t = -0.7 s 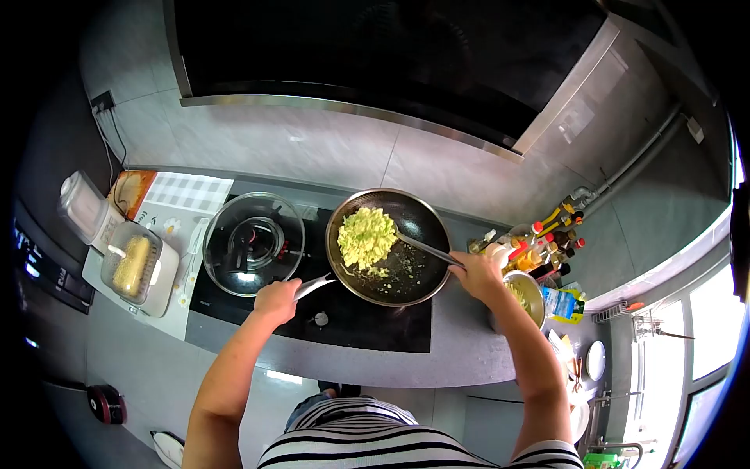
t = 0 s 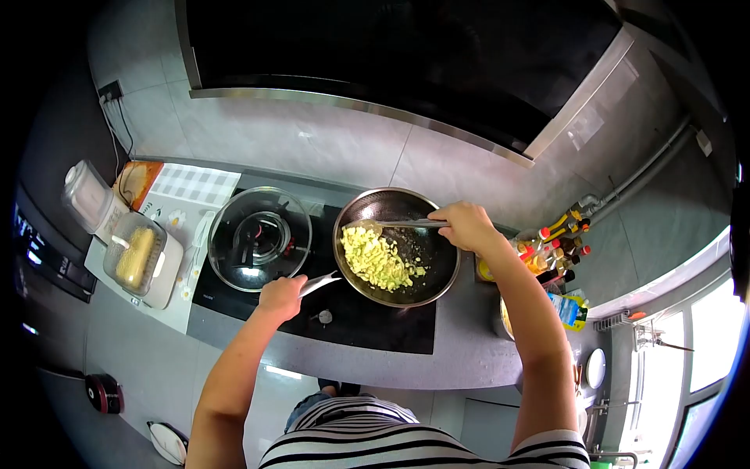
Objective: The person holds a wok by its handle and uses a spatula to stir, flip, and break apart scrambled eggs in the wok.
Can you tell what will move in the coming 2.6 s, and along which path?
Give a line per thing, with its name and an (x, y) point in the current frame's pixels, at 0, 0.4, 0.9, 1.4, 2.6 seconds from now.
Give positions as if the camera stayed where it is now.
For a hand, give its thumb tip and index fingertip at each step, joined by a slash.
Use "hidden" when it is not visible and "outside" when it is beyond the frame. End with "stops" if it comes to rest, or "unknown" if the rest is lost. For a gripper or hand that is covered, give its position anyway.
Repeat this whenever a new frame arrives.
metal spatula: (401, 224) (422, 257) (425, 251) (425, 268) (434, 272)
scrambled eggs: (376, 259) (399, 274) (391, 253) (393, 256) (396, 258)
right hand: (444, 231)/(432, 221) (478, 270)/(458, 260) (458, 288)/(449, 264) (455, 315)/(452, 293) (440, 321)/(447, 314)

